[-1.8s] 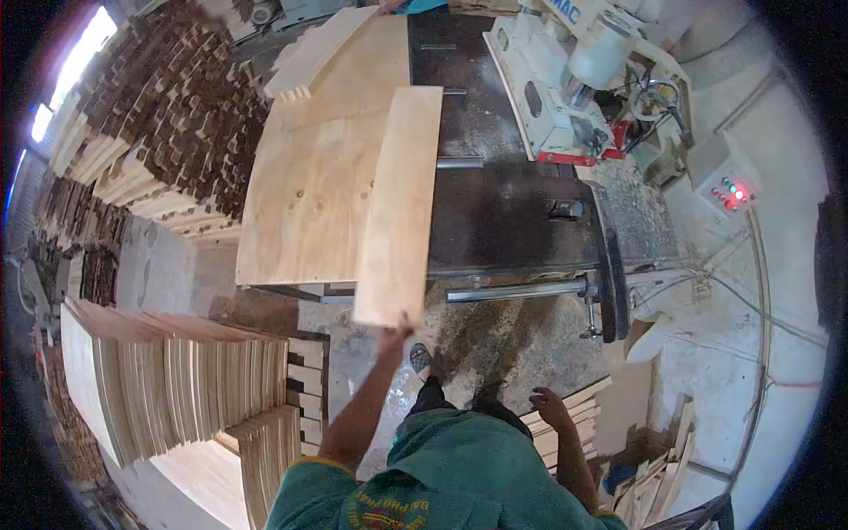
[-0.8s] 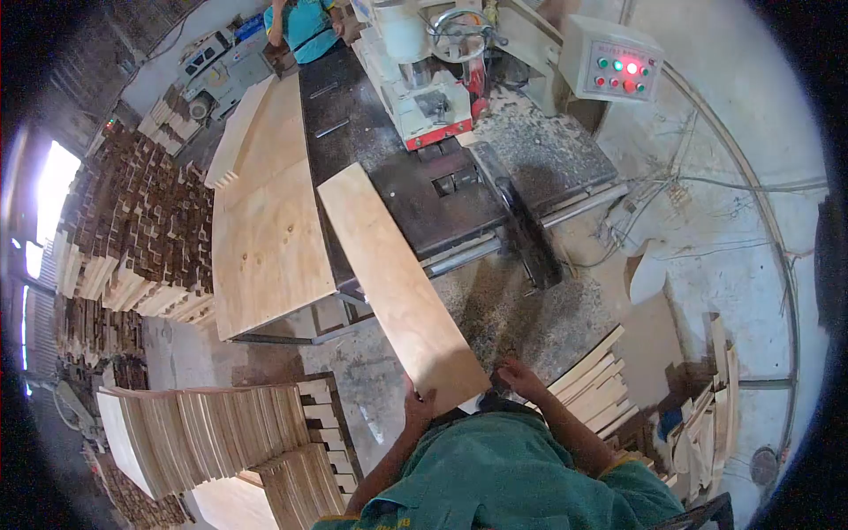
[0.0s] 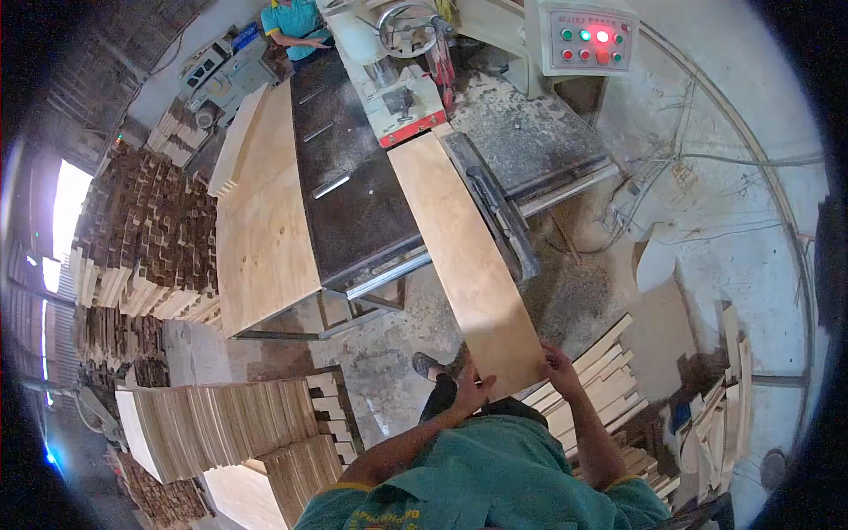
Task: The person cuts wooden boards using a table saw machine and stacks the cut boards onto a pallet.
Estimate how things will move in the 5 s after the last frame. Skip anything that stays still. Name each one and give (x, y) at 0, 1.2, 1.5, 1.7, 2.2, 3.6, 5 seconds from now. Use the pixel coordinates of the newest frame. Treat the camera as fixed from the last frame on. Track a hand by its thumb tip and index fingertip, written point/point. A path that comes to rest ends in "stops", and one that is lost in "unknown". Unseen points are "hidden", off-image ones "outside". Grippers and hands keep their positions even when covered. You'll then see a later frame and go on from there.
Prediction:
wide plywood board: (462, 262) (445, 197) (432, 179) (424, 168) (412, 151) (281, 81) (281, 81)
narrow plywood board: hidden (328, 38) (328, 38) (328, 38) (328, 38) (328, 38) (286, 179)
left hand: (496, 376)/(474, 350) (465, 293)/(449, 277) (452, 263)/(438, 245) (428, 252)/(423, 246) (185, 330)/(229, 283) (229, 435)/(248, 366) (302, 239)/(288, 231)
right hand: (539, 364)/(539, 346) (504, 300)/(502, 316) (492, 276)/(488, 290) (481, 260)/(485, 271) (464, 217)/(461, 230) (508, 327)/(506, 327) (515, 392)/(513, 397)

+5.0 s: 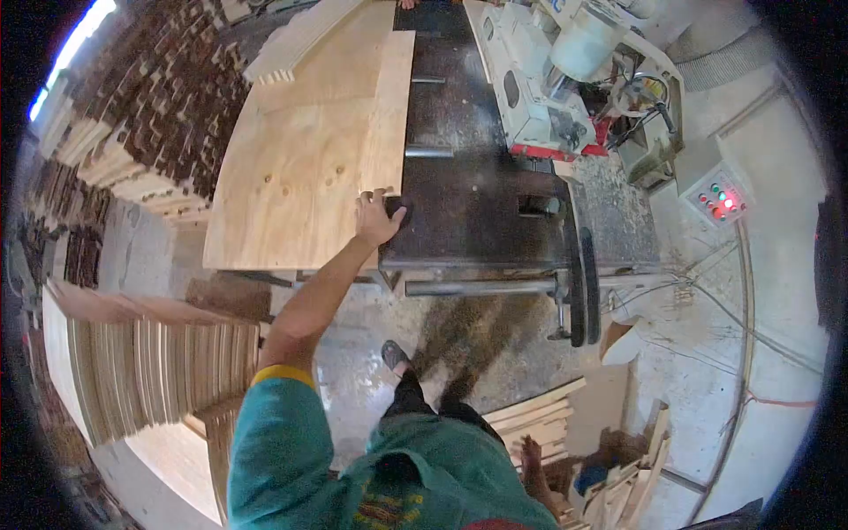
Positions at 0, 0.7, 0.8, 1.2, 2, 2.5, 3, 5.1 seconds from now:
narrow plywood board: (390, 117) (421, 192) (432, 234) (477, 317) (587, 340) (605, 326) (614, 273) (775, 369)
left hand: (402, 211)/(383, 190) (437, 305)/(402, 280) (437, 315)/(398, 292) (468, 355)/(446, 330) (548, 368)/(534, 343) (559, 354)/(545, 327) (563, 298)/(547, 274) unknown
right hand: (528, 433)/(519, 435) (504, 418)/(505, 410) (502, 402)/(500, 394) (507, 420)/(512, 405) (561, 437)/(568, 425) (562, 425)/(557, 421) (569, 372)/(562, 369) (526, 446)/(521, 447)

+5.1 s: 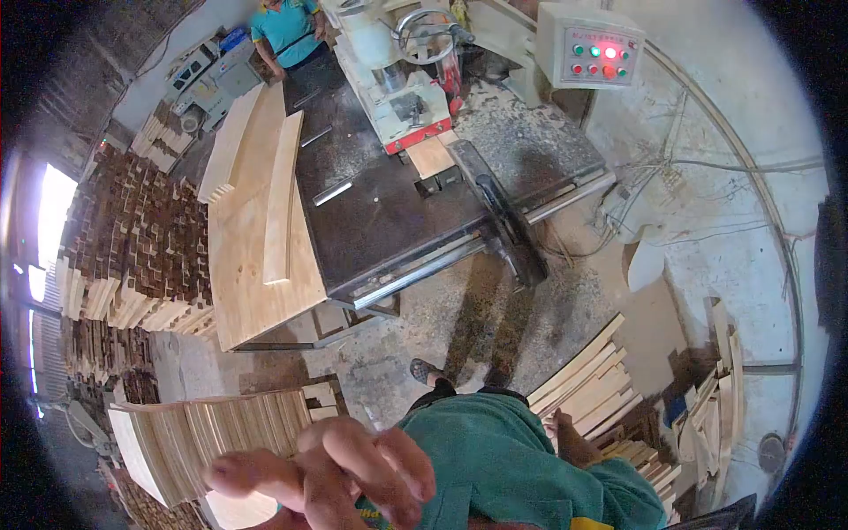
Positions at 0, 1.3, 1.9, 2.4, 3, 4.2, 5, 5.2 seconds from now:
wide plywood board: (281, 195) (273, 187) (313, 217) (383, 263) (471, 268) (467, 217) (448, 188) (449, 187)
left hand: outside/(190, 422) (285, 259)/(262, 250) (365, 304)/(335, 287) (384, 293)/(360, 288) (482, 310)/(469, 279) (466, 231)/(444, 214) (432, 172)/(417, 166) (388, 183)/(377, 179)
right hand: (550, 408)/(548, 411) (516, 375)/(517, 373) (461, 330)/(462, 326) (480, 330)/(486, 316) (552, 377)/(561, 366) (530, 314)/(538, 303) (491, 251)/(485, 266) (491, 253)/(491, 263)

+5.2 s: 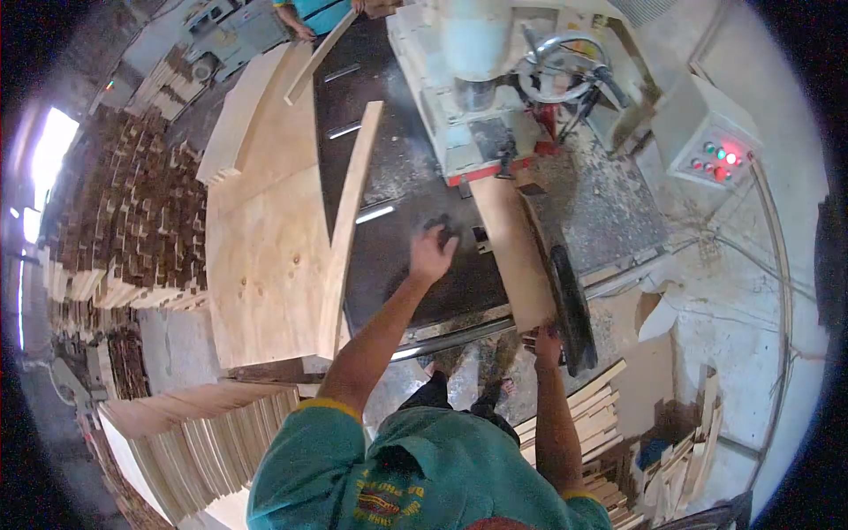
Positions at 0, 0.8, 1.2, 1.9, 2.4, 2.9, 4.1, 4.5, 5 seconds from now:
wide plywood board: (507, 235) (351, 13) stops
narrow plywood board: (344, 225) (356, 341) (461, 304) (575, 457) (613, 489) hidden hidden hidden hidden
left hand: (453, 241)/(438, 228) (349, 375)/(356, 378) (401, 438)/(393, 417) (539, 454)/(564, 438) (565, 446)/(577, 426) (437, 407)/(434, 398) (398, 403)/(398, 406) (396, 381)/(401, 378) (404, 401)/(403, 398)
right hand: (539, 322)/(535, 329) (551, 363)/(540, 368) (547, 407)/(538, 403) (569, 457)/(565, 446) (598, 495)/(599, 486) (537, 457)/(534, 451) (550, 428)/(546, 429) (541, 427)/(538, 426) (537, 439)/(535, 438)

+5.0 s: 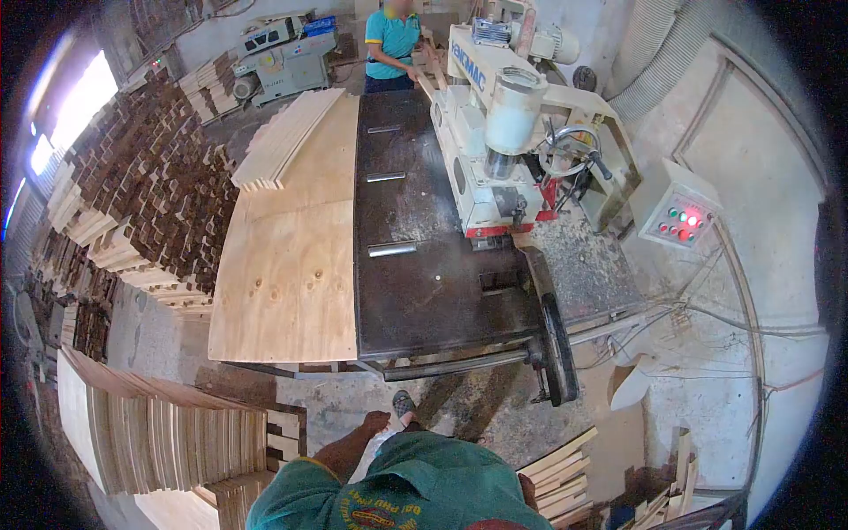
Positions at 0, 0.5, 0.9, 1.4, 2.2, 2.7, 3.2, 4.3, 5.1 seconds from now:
wide plywood board: (425, 85) (425, 85) (425, 85) (366, 226) (377, 332) (515, 342) (560, 467) hidden hidden
left hand: (397, 420)/(395, 418) (387, 415)/(387, 415) (370, 379)/(369, 381) (353, 299)/(338, 289) (375, 430)/(357, 428) (409, 448)/(395, 430) (505, 456)/(515, 441) (447, 487)/(442, 479) outside
right hand: (519, 471)/(517, 471) (520, 466)/(519, 464) (523, 462)/(519, 463) (520, 474)/(518, 475) (520, 456)/(518, 455) (507, 441)/(507, 427) (543, 478)/(548, 470) (557, 497)/(556, 490) (409, 507)/(412, 502)

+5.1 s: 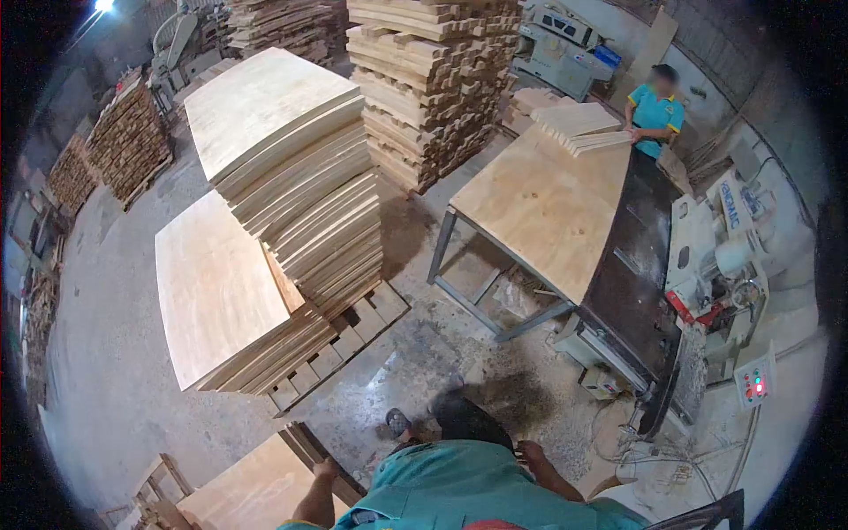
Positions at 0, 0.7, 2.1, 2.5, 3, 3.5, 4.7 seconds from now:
large plywood sheet: (219, 285) (219, 285) (202, 275) stops
left hand: (335, 462)/(333, 457) (307, 386)/(308, 390) (184, 365)/(175, 375) (194, 367)/(187, 382) (195, 365)/(192, 376) (182, 361)/(198, 377) (183, 361)/(197, 377)
right hand: (520, 441)/(518, 440) (434, 284)/(433, 289) (386, 376)/(391, 376) (375, 391)/(380, 392) (365, 353)/(369, 355) (378, 387)/(381, 389) (355, 363)/(362, 367)

